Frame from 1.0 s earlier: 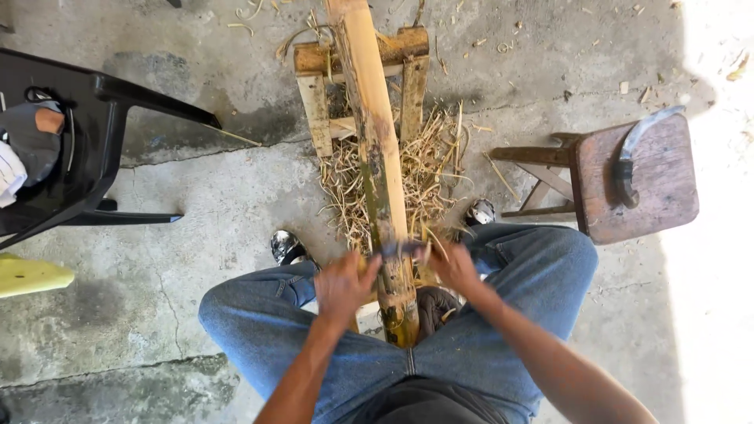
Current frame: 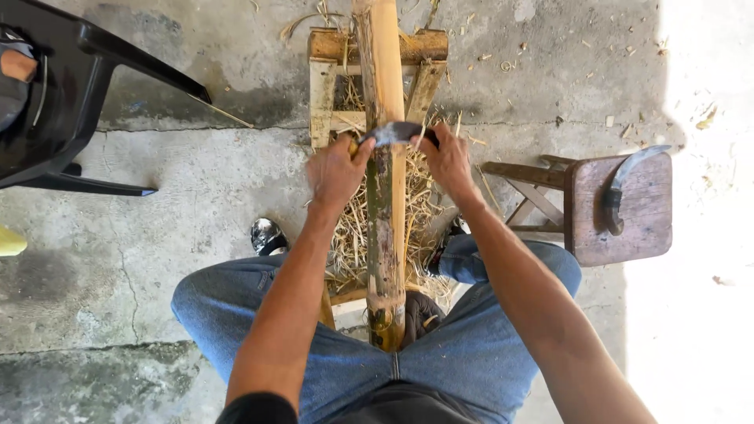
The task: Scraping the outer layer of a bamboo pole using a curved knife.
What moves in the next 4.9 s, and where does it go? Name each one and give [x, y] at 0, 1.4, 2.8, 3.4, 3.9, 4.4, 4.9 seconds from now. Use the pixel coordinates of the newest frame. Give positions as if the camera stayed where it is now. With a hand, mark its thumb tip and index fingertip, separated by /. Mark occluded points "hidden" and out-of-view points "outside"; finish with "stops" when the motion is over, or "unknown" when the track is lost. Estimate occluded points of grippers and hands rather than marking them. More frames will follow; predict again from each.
curved knife with yellowish handle: [395, 132] [394, 157] [396, 163] [396, 167] [396, 250] [394, 161] [391, 293]
left hand: [374, 145]/[354, 161] [373, 157]/[353, 176] [377, 171]/[355, 187] [376, 184]/[356, 198] [372, 253]/[352, 267] [372, 170]/[351, 183] [370, 286]/[346, 297]
right hand: [417, 138]/[431, 143] [417, 152]/[431, 159] [421, 170]/[431, 175] [422, 179]/[429, 184] [424, 256]/[432, 256] [416, 168]/[433, 171] [421, 302]/[424, 301]

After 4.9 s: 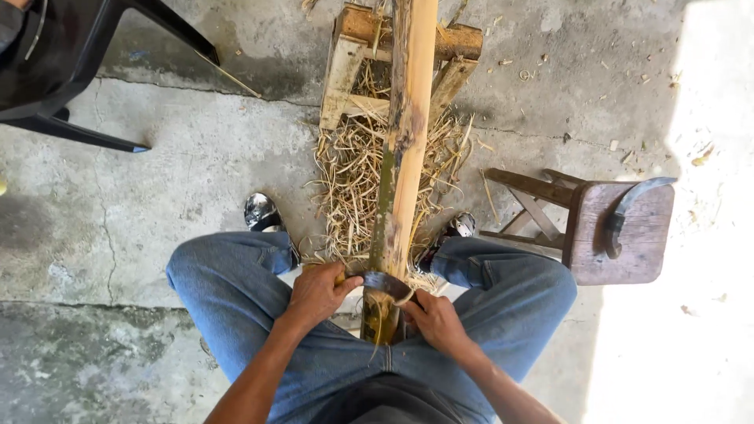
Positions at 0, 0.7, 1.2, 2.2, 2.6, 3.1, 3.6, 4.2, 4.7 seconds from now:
curved knife with yellowish handle: [384, 283] [400, 210] [404, 153] [400, 149] [389, 242] [398, 150] [388, 250] [410, 180] [329, 214]
left hand: [366, 272]/[340, 280] [377, 215]/[356, 225] [379, 164]/[361, 177] [375, 155]/[361, 164] [362, 245]/[348, 254] [370, 158]/[361, 168] [362, 251]/[351, 260] [382, 188]/[364, 201] [333, 254]/[317, 252]
right hand: [410, 295]/[413, 295] [424, 227]/[436, 235] [430, 173]/[440, 181] [424, 161]/[440, 168] [410, 259]/[423, 270] [425, 164]/[436, 172] [409, 264]/[425, 273] [434, 191]/[446, 196] [441, 224]/[447, 221]

